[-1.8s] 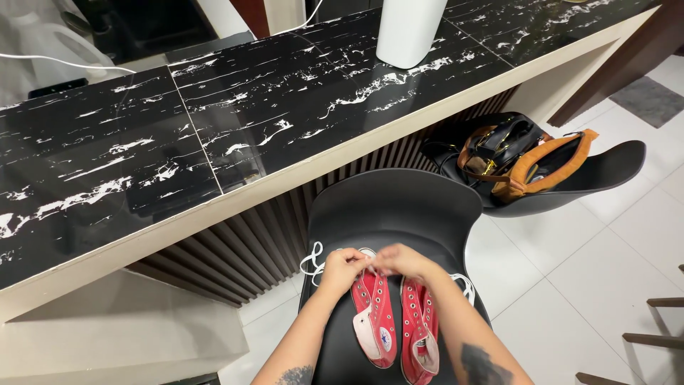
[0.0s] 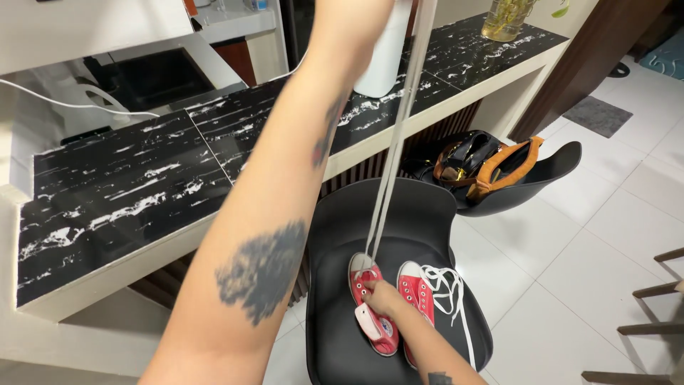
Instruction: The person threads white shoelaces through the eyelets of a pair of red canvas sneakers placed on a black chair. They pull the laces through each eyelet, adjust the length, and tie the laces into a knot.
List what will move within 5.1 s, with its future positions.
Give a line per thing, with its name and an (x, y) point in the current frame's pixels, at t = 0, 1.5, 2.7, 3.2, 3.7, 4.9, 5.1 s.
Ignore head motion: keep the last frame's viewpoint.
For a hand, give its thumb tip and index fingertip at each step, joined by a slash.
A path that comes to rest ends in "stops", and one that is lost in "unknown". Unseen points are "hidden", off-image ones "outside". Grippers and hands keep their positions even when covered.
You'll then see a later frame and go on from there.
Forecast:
red canvas sneaker: (371, 305) (365, 297) (358, 284) (366, 299) (365, 299) (361, 262) (365, 265)
white shoelace: (398, 144) (348, 300) (346, 322) (357, 290) (355, 293) (417, 281) (414, 308)
left hand: outside (352, 300)/(349, 303) (340, 301)/(342, 304) (361, 303)/(359, 306) (358, 303)/(354, 303) (444, 250)/(443, 248) (443, 285)/(439, 284)
right hand: (366, 297)/(366, 285) (366, 282)/(362, 280) (351, 305)/(357, 290) (391, 309)/(392, 295) (379, 302)/(381, 292) (357, 310)/(363, 289) (383, 296)/(377, 275)

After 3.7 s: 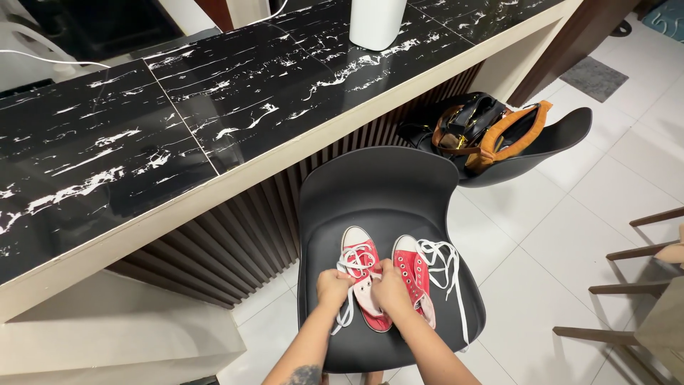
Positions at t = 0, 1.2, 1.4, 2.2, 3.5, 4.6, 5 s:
red canvas sneaker: (366, 282) (359, 240) (366, 250) (371, 275) stops
white shoelace: (351, 269) (437, 281) (432, 311) (418, 241) (402, 179) (385, 240) (384, 234)
left hand: (354, 280)/(350, 279) (471, 247)/(469, 244) (467, 287)/(462, 284) (456, 209)/(450, 207) (404, 83)/(404, 79) (257, 67)/(250, 70) outside
right hand: (376, 279)/(379, 269) (352, 286)/(359, 264) (384, 277)/(377, 254) (415, 264)/(415, 253) (426, 185)/(430, 169) (589, 61)/(577, 63) (634, 39)/(615, 39)

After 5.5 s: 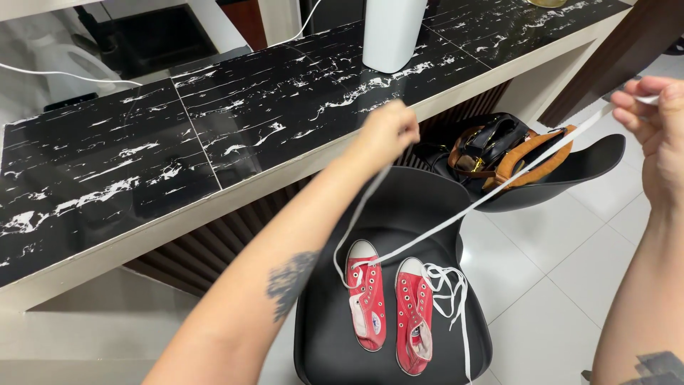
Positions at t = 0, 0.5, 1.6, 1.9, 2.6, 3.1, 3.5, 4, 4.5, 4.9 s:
white shoelace: (378, 259) (427, 257) (402, 248) (399, 248) (422, 222) (420, 190) (427, 188) (405, 231) (357, 224) (361, 224)
left hand: (415, 135)/(411, 131) (428, 218)/(427, 201) (344, 277)/(342, 276) (353, 235)/(344, 223) (404, 221)/(405, 215) (501, 64)/(492, 66) outside (309, 199)/(312, 198) (317, 256)/(318, 247) (319, 260)/(317, 259)
right hand: (674, 96)/(644, 98) (498, 166)/(486, 166) (633, 73)/(595, 91) (648, 80)/(607, 98) (609, 90)/(574, 105) (514, 129)/(484, 137) (466, 113)/(437, 123) (431, 165)/(430, 180) (389, 176)/(393, 190) (385, 177)/(386, 189)

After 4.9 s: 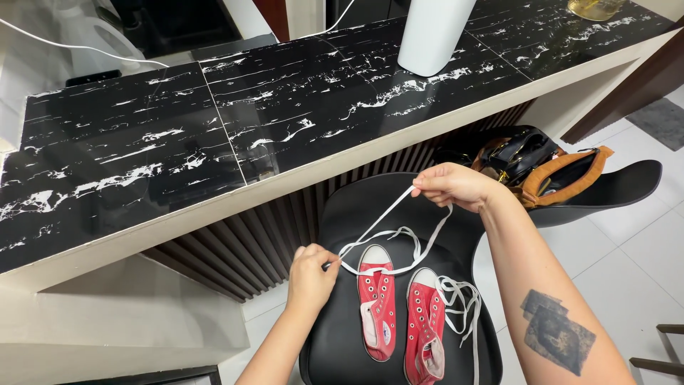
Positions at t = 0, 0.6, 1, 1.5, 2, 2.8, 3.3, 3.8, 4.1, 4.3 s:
white shoelace: (385, 230) (353, 248) (368, 236) (369, 236) (369, 236) (369, 236) (367, 238) (365, 243) (358, 257) (345, 272)
left hand: (337, 263)/(335, 261) (357, 281)/(355, 279) (358, 277)/(356, 277) (353, 276)/(351, 277) (358, 278)/(356, 279) (364, 283)/(361, 285) (357, 268)/(356, 266) (361, 208)/(365, 198) (344, 249)/(342, 255) (311, 260)/(310, 255)
right hand: (415, 184)/(414, 196) (378, 232)/(380, 234) (374, 273)/(376, 277) (373, 280)/(372, 286) (370, 279)/(368, 281) (373, 286)/(371, 287) (379, 283)/(377, 289) (386, 287)/(384, 293) (391, 289)/(389, 294) (403, 289)/(400, 295)

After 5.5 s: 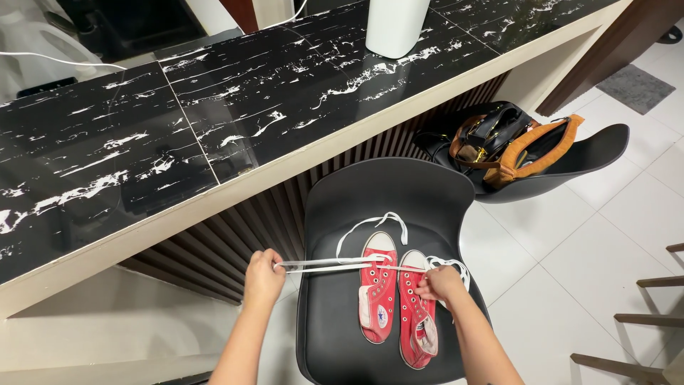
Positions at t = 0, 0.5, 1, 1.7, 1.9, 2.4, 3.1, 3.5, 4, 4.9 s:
white shoelace: (342, 261) (359, 262) (377, 264) (375, 263) (380, 265) (378, 262) (379, 263) (379, 262) (378, 263) (366, 258)
left hand: (277, 268)/(278, 262) (312, 286)/(316, 273) (355, 279)/(350, 273) (356, 261)/(355, 264) (363, 260)/(364, 264) (361, 267)/(361, 262) (367, 267)/(363, 269) (371, 264)/(366, 264) (366, 262)/(366, 261) (373, 293)/(371, 281)
right hand: (428, 273)/(423, 278) (497, 283)/(490, 284) (480, 301)/(484, 300) (432, 269)/(433, 269) (467, 282)/(464, 282) (406, 261)/(408, 259) (406, 272)/(411, 272) (412, 280)/(416, 279) (412, 271)/(414, 274) (394, 283)/(396, 286)

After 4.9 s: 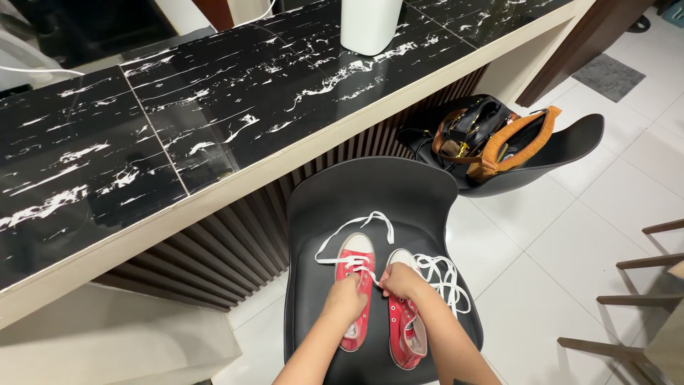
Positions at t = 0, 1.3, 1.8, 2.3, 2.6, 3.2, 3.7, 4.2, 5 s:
red canvas sneaker: (355, 287) (341, 309) stops
white shoelace: (353, 260) (369, 237) (385, 240) (362, 234) (368, 234) (383, 234) (381, 220) (383, 239) (437, 216)
left hand: (361, 296)/(358, 283) (323, 240)/(323, 235) (378, 209)/(383, 200) (351, 271)/(351, 262) (363, 239)/(360, 242) (376, 224)/(388, 206) (361, 213)/(370, 196) (396, 217)/(391, 245) (346, 265)/(349, 263)
right hand: (382, 284)/(384, 287) (440, 218)/(440, 211) (334, 276)/(325, 269) (380, 249)/(378, 249) (384, 235)/(387, 236) (391, 237)/(390, 244) (402, 238)/(397, 246) (415, 222)/(413, 231) (559, 165)/(547, 159)

